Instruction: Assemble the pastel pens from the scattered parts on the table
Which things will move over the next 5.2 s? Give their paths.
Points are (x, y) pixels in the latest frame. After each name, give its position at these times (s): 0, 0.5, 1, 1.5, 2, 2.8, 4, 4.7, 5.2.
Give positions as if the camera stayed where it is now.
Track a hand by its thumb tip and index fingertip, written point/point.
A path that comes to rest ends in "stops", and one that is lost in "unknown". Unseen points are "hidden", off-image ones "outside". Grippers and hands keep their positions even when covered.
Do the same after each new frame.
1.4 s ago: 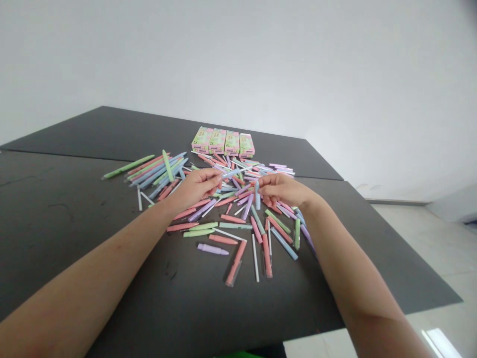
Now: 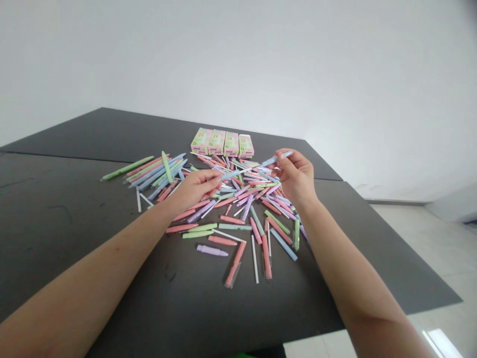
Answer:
blue pen tip section: (276, 158) (269, 163) (261, 168) (261, 169) (261, 169) (256, 177) stops
right hand: (278, 155)/(277, 155) (268, 162)/(267, 161) (259, 169)/(258, 165) (259, 170)/(259, 167) (259, 171)/(258, 167) (258, 169)/(259, 183) (257, 171)/(259, 188) (253, 176)/(258, 188) (253, 181)/(252, 175)

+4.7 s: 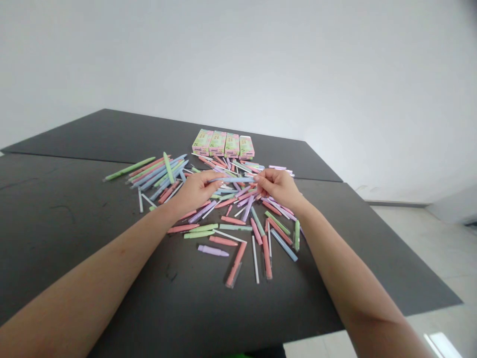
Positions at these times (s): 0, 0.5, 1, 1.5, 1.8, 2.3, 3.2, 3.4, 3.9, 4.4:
blue pen barrel with refill: (232, 180) (232, 179) (227, 178) (228, 178) (229, 178) (228, 179) (172, 162) (173, 163) hidden hidden
blue pen tip section: (251, 179) (254, 178) (248, 178) (248, 179) (247, 178) (245, 180) (183, 157) stops
left hand: (224, 182)/(229, 181) (224, 182)/(228, 181) (221, 180)/(227, 177) (220, 181)/(226, 177) (219, 180)/(225, 174) (217, 182)/(222, 177) (173, 165)/(169, 160) (175, 166)/(174, 159) (202, 187)/(202, 190) (196, 199)/(199, 196)
right hand: (253, 177)/(259, 189) (254, 182)/(253, 177) (252, 180)/(254, 179) (252, 179)/(253, 181) (251, 179)/(252, 180) (249, 180)/(252, 186) (256, 175)/(255, 176) (257, 174)/(256, 176) (252, 180)/(252, 180) (252, 183)/(252, 182)

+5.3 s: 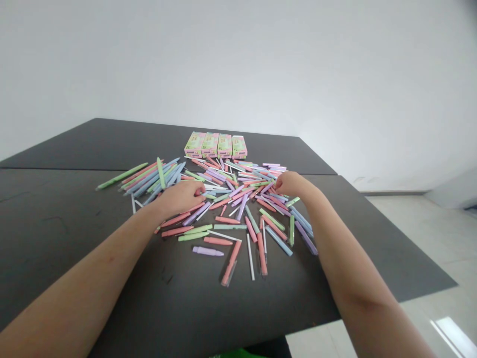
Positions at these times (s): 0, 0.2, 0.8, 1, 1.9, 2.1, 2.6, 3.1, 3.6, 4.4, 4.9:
blue pen barrel: (300, 217) (300, 217) (300, 217) (300, 217) (300, 217) (300, 217) (302, 220) (285, 200) (268, 181) (262, 171) (239, 182)
blue pen barrel: hidden hidden hidden hidden (304, 226) (304, 226) (301, 224) hidden hidden (265, 186) (243, 200)
left hand: (203, 196)/(203, 194) (204, 196)/(203, 195) (205, 195)/(204, 194) (206, 194)/(206, 193) (214, 192)/(215, 193) (212, 194)/(215, 196) (215, 191)/(219, 191) (229, 189)/(233, 188) (228, 186)/(232, 186) (232, 195)/(235, 196) (246, 192)/(245, 182)
right hand: (279, 192)/(279, 194) (280, 196)/(280, 196) (279, 201)/(275, 200) (269, 198)/(265, 197) (273, 189)/(271, 192) (293, 199)/(294, 200) (294, 216)/(302, 221) (271, 205)/(274, 203) (264, 189)/(266, 191) (264, 177)/(263, 176) (241, 188)/(241, 186)

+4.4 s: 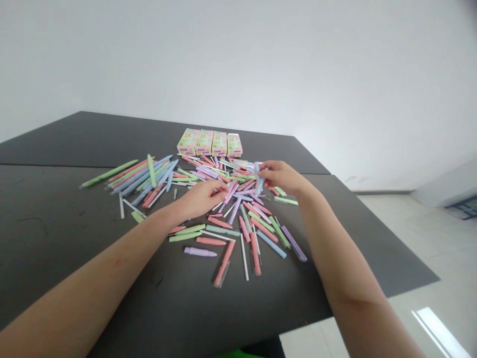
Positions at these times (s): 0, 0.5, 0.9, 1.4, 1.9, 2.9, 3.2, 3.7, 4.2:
blue pen barrel: (257, 170) (233, 182) (231, 186) (224, 189) (224, 185) (226, 176) (223, 171) stops
blue pen barrel: (260, 186) (237, 200) (242, 187) (242, 184) (243, 181) hidden hidden hidden hidden
left hand: (226, 194)/(229, 195) (240, 192)/(240, 181) (234, 191)/(237, 185) (226, 196)/(227, 190) (238, 197)/(242, 188) (232, 189)/(230, 191) (230, 184)/(225, 188) stops
right hand: (259, 176)/(258, 175) (235, 188)/(236, 185) (244, 176)/(242, 174) (247, 176)/(243, 171) (242, 175)/(243, 172) (242, 181)/(232, 178) (234, 211)/(229, 216) stops

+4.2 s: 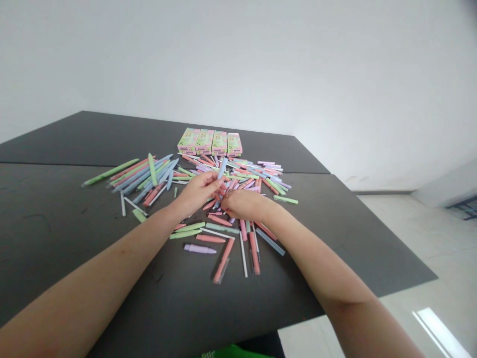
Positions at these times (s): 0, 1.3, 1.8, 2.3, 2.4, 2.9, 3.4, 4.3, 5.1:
blue pen barrel: (222, 169) (219, 167) (224, 173) (227, 177) (228, 177) (230, 178) (231, 178) (228, 180) (226, 178)
white pen refill: hidden (226, 189) (254, 174) (262, 150) (259, 150) (256, 152) (252, 157) (237, 170) (237, 167)
left hand: (227, 182)/(225, 184) (225, 181)/(225, 183) (226, 185)/(226, 186) (228, 188)/(230, 188) (229, 188)/(231, 189) (229, 190)/(230, 193) (231, 190)/(231, 195) (230, 189)/(233, 186) (229, 187)/(228, 188)
right hand: (231, 210)/(230, 213) (235, 202)/(230, 204) (247, 157)/(247, 152) (247, 153)/(241, 160) (246, 153)/(239, 162) (245, 155)/(239, 166) (238, 163)/(235, 174) (243, 161)/(246, 166) (273, 201)/(269, 199)

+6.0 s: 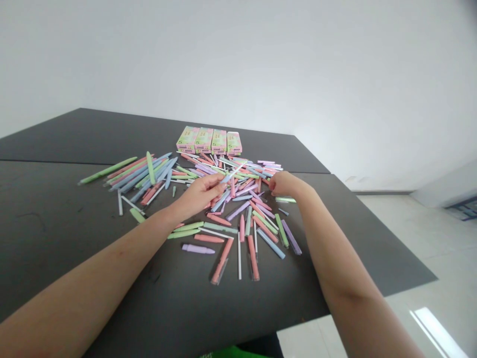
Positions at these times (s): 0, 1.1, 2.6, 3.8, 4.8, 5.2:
blue pen barrel: (227, 178) (227, 179) (197, 154) (161, 149) (167, 153) (168, 154)
white pen refill: (237, 168) (237, 170) (208, 139) (171, 132) (178, 137) (180, 138)
left hand: (229, 187)/(228, 191) (229, 188)/(227, 193) (202, 162)/(202, 167) (167, 157)/(172, 159) (173, 161)/(176, 166) (174, 162)/(179, 164)
right hand: (276, 193)/(271, 193) (275, 189)/(278, 189) (217, 208)/(205, 212) (215, 199)/(216, 201) (160, 223)/(164, 223) (164, 216)/(168, 220)

